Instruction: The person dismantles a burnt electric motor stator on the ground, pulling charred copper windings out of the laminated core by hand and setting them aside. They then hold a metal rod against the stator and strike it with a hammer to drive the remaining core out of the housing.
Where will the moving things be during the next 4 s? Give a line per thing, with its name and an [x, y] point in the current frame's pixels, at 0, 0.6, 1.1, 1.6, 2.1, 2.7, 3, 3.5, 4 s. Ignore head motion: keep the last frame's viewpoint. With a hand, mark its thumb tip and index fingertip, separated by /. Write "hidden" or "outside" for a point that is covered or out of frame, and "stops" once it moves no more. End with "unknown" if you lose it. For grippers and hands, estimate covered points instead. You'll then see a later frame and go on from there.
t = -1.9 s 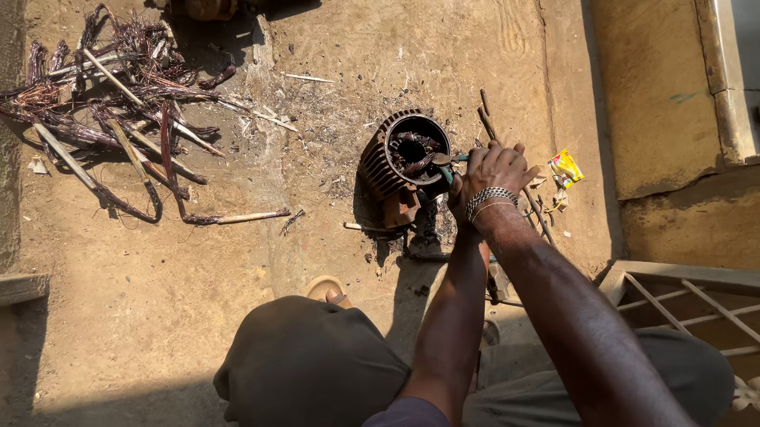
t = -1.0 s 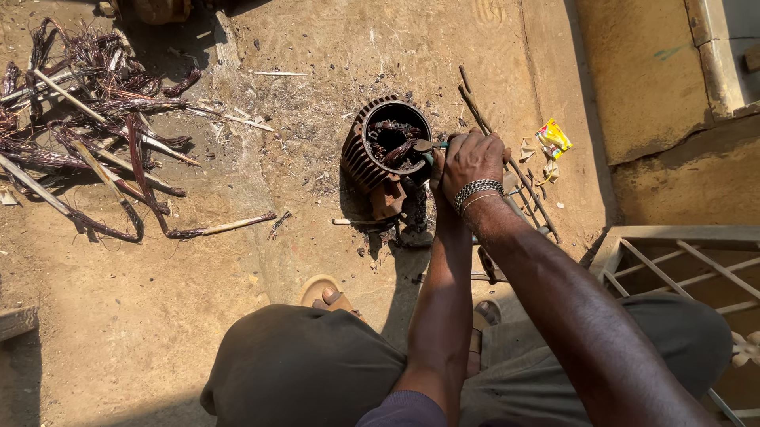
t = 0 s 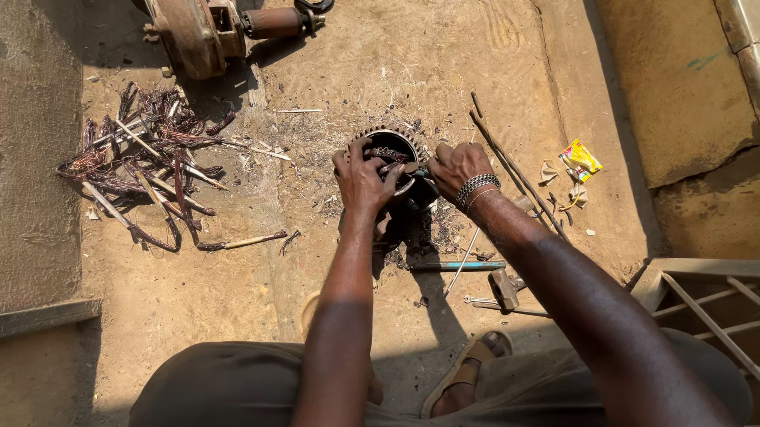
green-handled cutting pliers: [418, 171] [423, 162] [430, 165] [441, 174] [445, 163] [420, 147] [420, 146] [411, 140] [417, 130]
left hand: [402, 171]/[384, 167] [407, 163]/[392, 168] [407, 167]/[396, 169] [415, 168]/[404, 169] [411, 166]/[402, 175] [403, 172]/[397, 179] [405, 178]/[402, 183] [409, 184]/[407, 189] [413, 183]/[409, 191]
right hand: [447, 172]/[446, 167] [445, 163]/[456, 151] [448, 182]/[458, 162] [461, 186]/[471, 174] [462, 171]/[462, 149] [440, 164]/[412, 141] [453, 152]/[412, 141] [442, 155]/[399, 146] [440, 168]/[408, 144]

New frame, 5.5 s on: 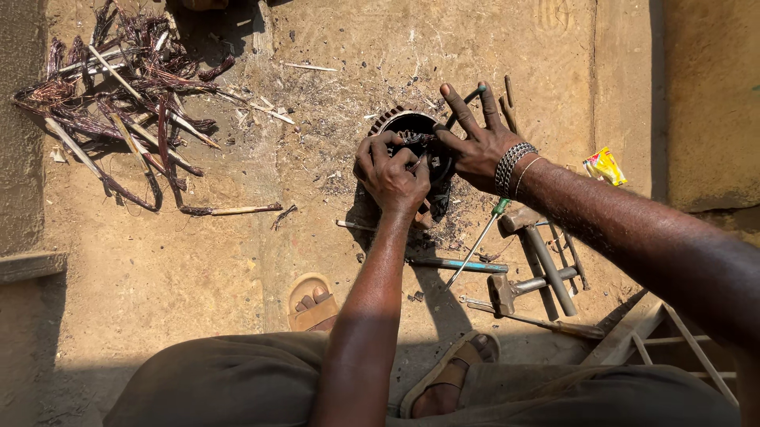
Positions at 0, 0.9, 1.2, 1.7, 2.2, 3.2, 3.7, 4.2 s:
green-handled cutting pliers: [449, 125] [458, 139] [460, 137] [464, 130] [463, 124] [444, 131] [446, 134] [455, 137]
finned motor stator housing: [413, 147] [417, 145] [418, 142] [423, 145] [425, 139] [399, 139] [412, 139] [417, 142]
left hand: [423, 161]/[415, 171] [431, 148]/[418, 159] [431, 142]/[418, 152] [438, 143]/[426, 154] [437, 136]/[423, 145] [405, 144]/[394, 146] [423, 152]/[412, 161] [430, 157]/[419, 165]
right hand: [460, 160]/[451, 151] [514, 118]/[493, 101] [504, 127]/[496, 96] [495, 115]/[481, 82] [490, 114]/[483, 85] [454, 152]/[460, 120] [466, 155]/[458, 127] [467, 147]/[471, 136]

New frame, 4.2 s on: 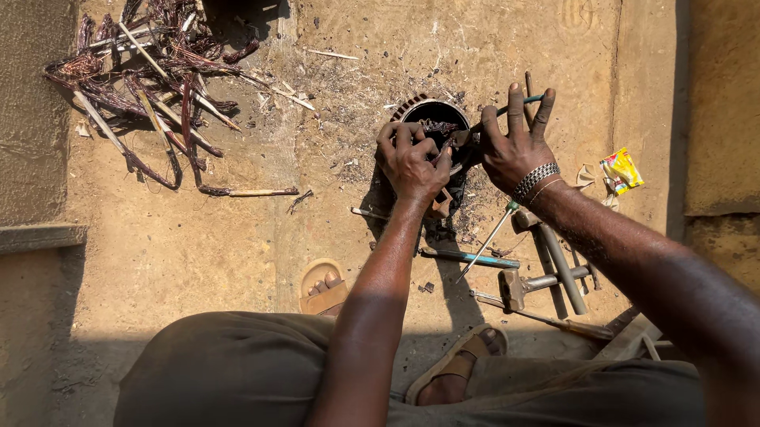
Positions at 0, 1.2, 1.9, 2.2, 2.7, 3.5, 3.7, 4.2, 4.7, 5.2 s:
green-handled cutting pliers: [470, 134] [475, 139] [472, 140] [469, 141] [468, 141] [461, 144] [453, 141] [467, 133] [472, 124] [471, 130]
left hand: [445, 153]/[433, 160] [434, 137]/[425, 142] [446, 143]/[436, 148] [449, 146]/[439, 158] [447, 139]/[435, 146] [432, 132]/[420, 133] [431, 138]/[417, 137] [436, 132]/[423, 143] [444, 131]/[430, 143] [450, 123]/[432, 134]
right hand: [482, 145]/[486, 134] [493, 146]/[495, 120] [473, 158]/[491, 136] [474, 167]/[482, 144] [483, 158]/[487, 134] [484, 161]/[489, 154] [469, 155]/[482, 156] [487, 147]/[491, 135] [452, 171]/[458, 123] [500, 142]/[492, 122]

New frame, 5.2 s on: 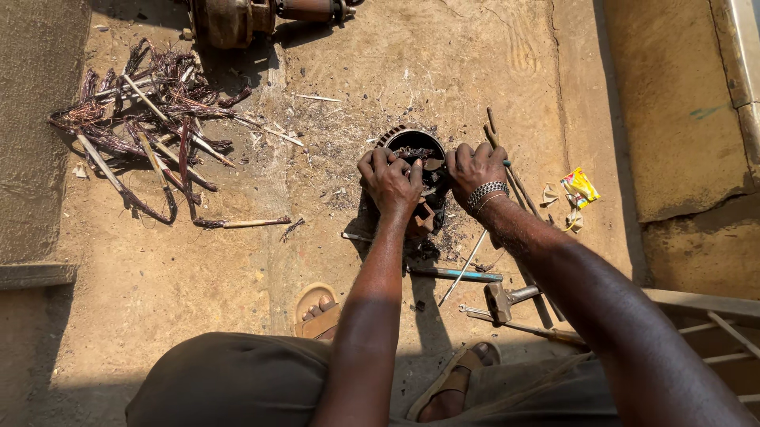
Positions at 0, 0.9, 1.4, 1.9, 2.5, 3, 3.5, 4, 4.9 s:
green-handled cutting pliers: [442, 165] [449, 175] [476, 214] [476, 163] [535, 111] [557, 137] [524, 137] [605, 139] [463, 182]
finned motor stator housing: [414, 164] [410, 163] [397, 159] [397, 159] [397, 159] [397, 159] [397, 159] [384, 155] [388, 176]
charred copper winding piece: hidden hidden [461, 176] [331, 150] [142, 111] stops
left hand: [422, 158]/[407, 168] [419, 152]/[406, 167] [453, 175]/[440, 173] [329, 127]/[299, 104] [495, 157]/[507, 183] [508, 162]/[505, 188] [489, 149]/[497, 176] [364, 114]/[358, 114] [394, 163]/[379, 163]
right hand: [469, 174]/[460, 157] [475, 162]/[484, 160] [498, 231]/[511, 217] [486, 179]/[491, 179] [549, 125]/[514, 129] [556, 151]/[523, 170] [518, 159]/[505, 160] [576, 146]/[593, 139] [486, 212]/[467, 177]

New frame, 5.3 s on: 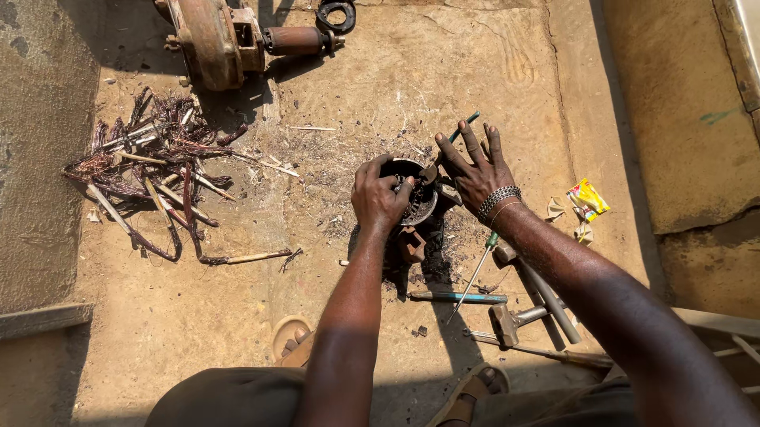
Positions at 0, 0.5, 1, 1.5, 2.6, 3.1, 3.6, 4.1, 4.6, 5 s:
green-handled cutting pliers: [437, 168] [439, 174] [442, 174] [446, 182] [444, 166] [446, 167] [453, 172] [450, 176] [457, 180] [464, 183]
finned motor stator housing: [406, 196] [411, 197] [413, 199] [413, 198] [416, 189] [422, 191] [424, 190] [424, 189] [428, 187] [430, 185]
left hand: [408, 182]/[396, 187] [415, 185]/[404, 191] [416, 186]/[405, 195] [411, 184]/[400, 191] [422, 173]/[408, 182] [426, 175]/[412, 183] [427, 177]/[414, 184] [425, 170]/[413, 180] [427, 167]/[418, 179] [431, 164]/[420, 177]
right hand: [455, 177]/[437, 153] [453, 172]/[448, 159] [466, 156]/[454, 142] [472, 181]/[473, 179] [448, 197]/[456, 179] [477, 210]/[475, 183] [471, 201]/[470, 183] [466, 216]/[460, 167] [461, 209]/[480, 190] [490, 208]/[491, 163]

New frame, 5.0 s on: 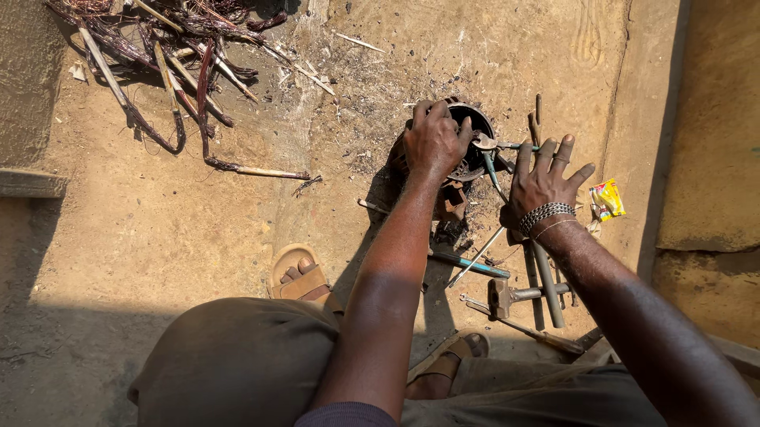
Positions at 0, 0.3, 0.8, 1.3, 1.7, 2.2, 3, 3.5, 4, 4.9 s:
green-handled cutting pliers: [494, 152] [493, 149] [489, 148] [495, 143] [489, 145] [491, 175] [508, 182] [471, 170] [458, 144] [479, 150]
finned motor stator housing: [461, 145] [458, 143] [456, 143] [457, 142] [451, 142] [439, 147] [395, 141] [407, 141] [425, 149] [449, 155]
left hand: [469, 122]/[450, 132] [468, 121]/[449, 132] [471, 127]/[446, 131] [473, 131]/[449, 133] [466, 141]/[456, 129] [449, 133]/[441, 132] [394, 115]/[398, 112] [416, 129]/[411, 112] [436, 128]/[423, 120] [461, 132]/[446, 126]
right hand: [512, 184]/[530, 139] [504, 205]/[528, 145] [502, 182]/[526, 141] [527, 157]/[525, 130] [513, 161]/[513, 139] [506, 196]/[507, 181] [516, 237]/[531, 190] [490, 216]/[496, 175] [479, 160]/[487, 146] [508, 161]/[511, 134]

